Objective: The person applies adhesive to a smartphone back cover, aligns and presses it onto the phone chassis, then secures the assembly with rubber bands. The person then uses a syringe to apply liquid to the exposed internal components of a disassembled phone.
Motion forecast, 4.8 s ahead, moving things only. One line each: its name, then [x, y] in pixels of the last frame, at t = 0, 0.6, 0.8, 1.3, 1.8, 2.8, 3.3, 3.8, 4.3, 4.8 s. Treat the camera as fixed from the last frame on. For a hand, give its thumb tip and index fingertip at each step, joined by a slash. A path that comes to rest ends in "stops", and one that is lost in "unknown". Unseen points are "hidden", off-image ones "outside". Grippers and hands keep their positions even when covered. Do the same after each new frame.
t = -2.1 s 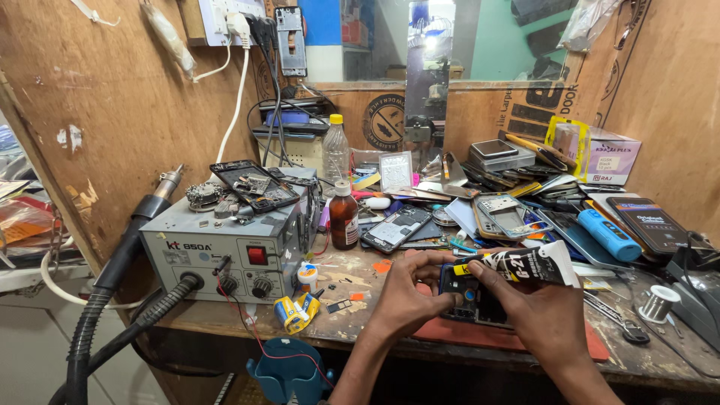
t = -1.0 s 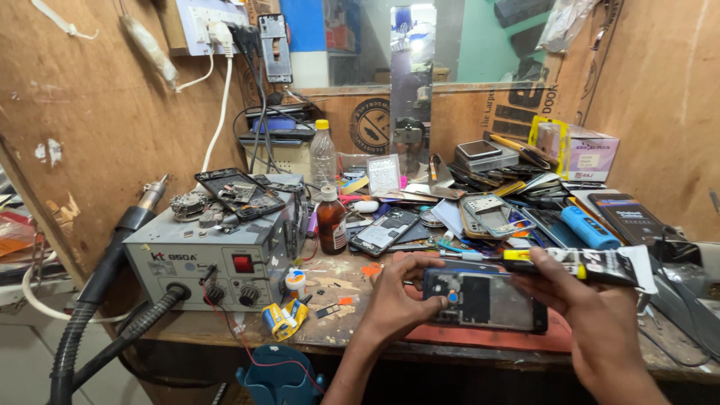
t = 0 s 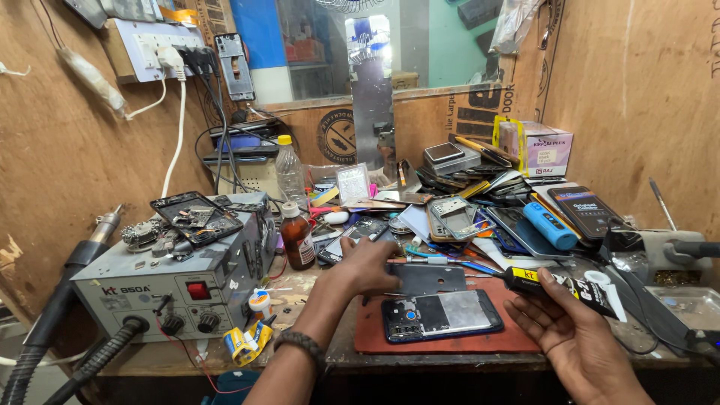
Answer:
black and yellow G-21 glue tube: [568, 290] [565, 287] [563, 291] [568, 289] [542, 301] [595, 281] [567, 286] [546, 298] [532, 302] [520, 311]
blue phone back cover with black inner side: [425, 279] [419, 240] [440, 269] [469, 317] [469, 316] [450, 298] [454, 292] [433, 272] [428, 261] [430, 248]
left hand: [397, 287]/[396, 258] [408, 251]/[403, 242] [428, 279]/[424, 273] [448, 317]/[450, 309] [459, 314]/[455, 303] [444, 311]/[430, 303] [454, 311]/[441, 303] [435, 286]/[427, 275] [429, 272]/[417, 263] [432, 260]/[418, 253]
right hand: [551, 282]/[536, 280] [538, 283]/[524, 272] [526, 288]/[530, 266] [521, 291]/[529, 272] [491, 303]/[494, 287] [539, 283]/[560, 280] [516, 291]/[524, 289] [495, 307]/[518, 308] [484, 313]/[500, 308] [469, 319]/[485, 309]

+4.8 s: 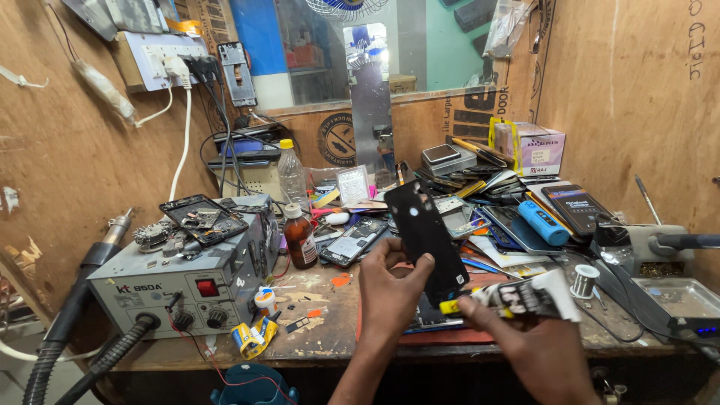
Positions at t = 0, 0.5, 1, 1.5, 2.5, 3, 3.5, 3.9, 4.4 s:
black and yellow G-21 glue tube: [513, 300] [533, 290] [570, 270] [551, 251] [580, 270] [581, 277] [557, 287] [548, 289] [544, 288]
blue phone back cover with black inner side: [426, 242] [428, 243] [460, 294] [496, 317] [406, 240] [416, 263] stops
small black glue cap: [368, 294] [368, 294] [368, 294] [368, 294] [368, 294] [372, 288] [376, 282] [442, 277] [454, 278]
left hand: [430, 254]/[416, 248] [430, 256]/[421, 251] [451, 309]/[442, 300] [482, 333]/[469, 314] [396, 243]/[384, 237] [369, 266]/[362, 267] [395, 279]/[391, 261] [451, 276]/[451, 266] [463, 280]/[462, 268]
right hand: [465, 309]/[481, 299] [484, 295]/[492, 286] [524, 266]/[532, 258] [506, 255]/[512, 253] [562, 256]/[549, 260] [562, 263]/[546, 264] [541, 272]/[513, 272] [529, 276]/[499, 271] [524, 274]/[501, 274]

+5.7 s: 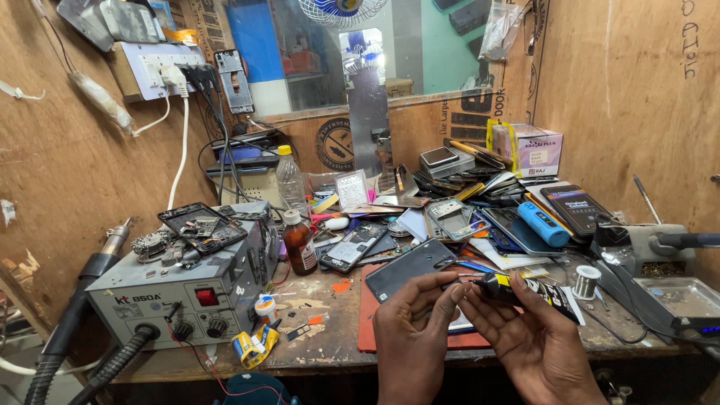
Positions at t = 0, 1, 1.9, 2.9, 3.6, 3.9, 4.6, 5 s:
black and yellow G-21 glue tube: [538, 292] [538, 291] [512, 299] hidden [307, 291] stops
blue phone back cover with black inner side: [411, 270] [411, 270] [411, 270] [411, 270] [438, 233] [469, 214] [445, 302] [440, 294]
small black glue cap: [449, 285] [454, 294] [437, 302] hidden hidden [318, 317] stops
left hand: [457, 288]/[456, 276] [462, 300]/[461, 278] [471, 343]/[452, 276] [360, 263]/[339, 263] [447, 263]/[428, 224] [482, 232]/[465, 196] [395, 287]/[390, 264] [383, 289]/[387, 273]
right hand: [517, 282]/[494, 281] [505, 290]/[492, 278] [486, 303]/[477, 297] [529, 281]/[512, 284] [506, 285]/[500, 260] [475, 271]/[463, 245] [479, 335]/[456, 275] [474, 325]/[452, 270]

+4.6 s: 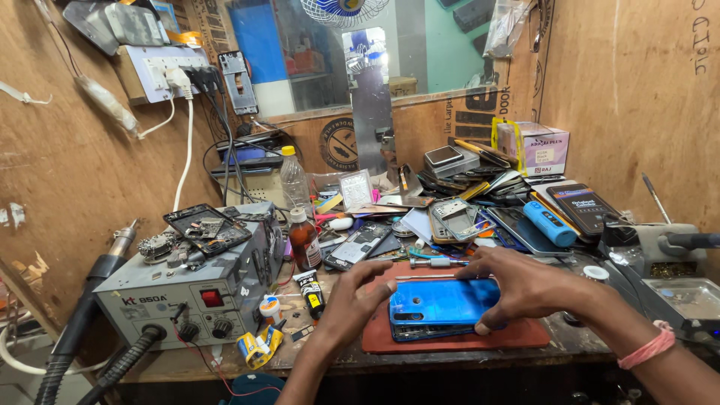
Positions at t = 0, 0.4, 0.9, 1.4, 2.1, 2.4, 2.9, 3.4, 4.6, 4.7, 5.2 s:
dark blue smartphone chassis: [439, 330] [439, 330] [439, 330] [432, 328] [430, 324] [431, 320] [431, 318] [432, 314] [424, 316] stops
blue phone back cover with black inner side: [446, 301] [441, 294] [451, 279] [438, 306] [436, 311] stops
left hand: [395, 287]/[391, 264] [384, 289]/[388, 273] [381, 303]/[397, 299] [385, 306]/[385, 283] [396, 314]/[393, 292] [407, 332]/[392, 296] [408, 335]/[393, 297] [404, 333]/[391, 296] [397, 331]/[393, 299] [399, 334]/[393, 299] [400, 349]/[396, 303]
right hand: [480, 334]/[458, 274] [475, 324]/[453, 269] [476, 316]/[464, 263] [475, 333]/[455, 278] [472, 336]/[455, 280] [473, 336]/[455, 283] [474, 334]/[454, 283] [451, 329]/[450, 289] [430, 335]/[429, 294] [433, 335]/[432, 294] [433, 341]/[427, 295]

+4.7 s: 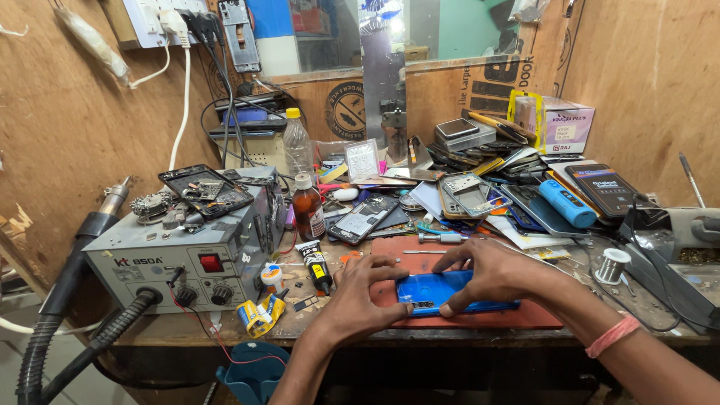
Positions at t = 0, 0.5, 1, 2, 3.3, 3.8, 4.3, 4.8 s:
dark blue smartphone chassis: [453, 298] [457, 300] [463, 281] [454, 256] [470, 280] [457, 256] [454, 264] [451, 278]
blue phone back cover with black inner side: [453, 291] [456, 294] [462, 280] [454, 255] [471, 279] [459, 254] [455, 265] [452, 279]
left hand: [409, 313]/[403, 277] [410, 328]/[405, 281] [418, 294]/[427, 264] [423, 264]/[435, 248] [462, 291]/[476, 267] [467, 293]/[475, 280] [418, 237]/[417, 224] [441, 274]/[427, 250]
right hand: [446, 316]/[444, 273] [446, 322]/[439, 274] [467, 310]/[452, 267] [457, 276]/[451, 250] [495, 289]/[485, 264] [496, 271]/[475, 253] [483, 282]/[485, 265] [472, 281]/[466, 269]

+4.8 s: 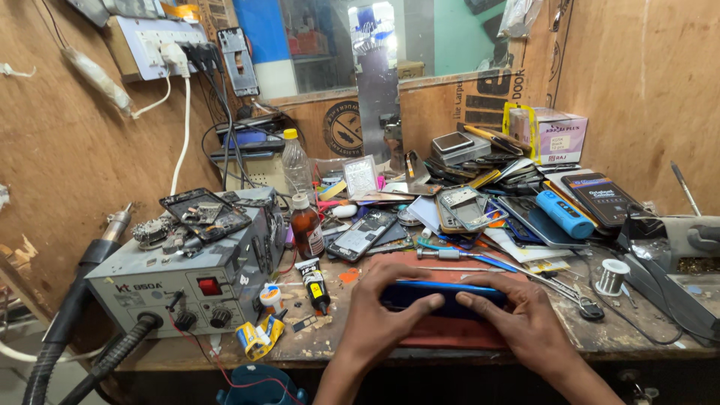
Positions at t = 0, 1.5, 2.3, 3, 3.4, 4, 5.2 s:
dark blue smartphone chassis: [444, 298] [461, 285] [359, 229] [437, 278] [467, 292] [473, 276] [507, 274]
blue phone back cover with black inner side: [444, 299] [461, 285] [359, 228] [437, 278] [467, 292] [473, 276] hidden
left hand: [432, 296]/[418, 271] [402, 264]/[417, 269] [342, 233]/[342, 225] [422, 270]/[427, 279] [461, 298]/[460, 317] [480, 319]/[466, 324] [342, 304]/[343, 298]
right hand: [465, 301]/[460, 288] [492, 284]/[483, 276] [535, 255]/[489, 265] [492, 279]/[475, 290] [484, 280]/[469, 295] [493, 273]/[472, 290] [505, 299]/[463, 269]

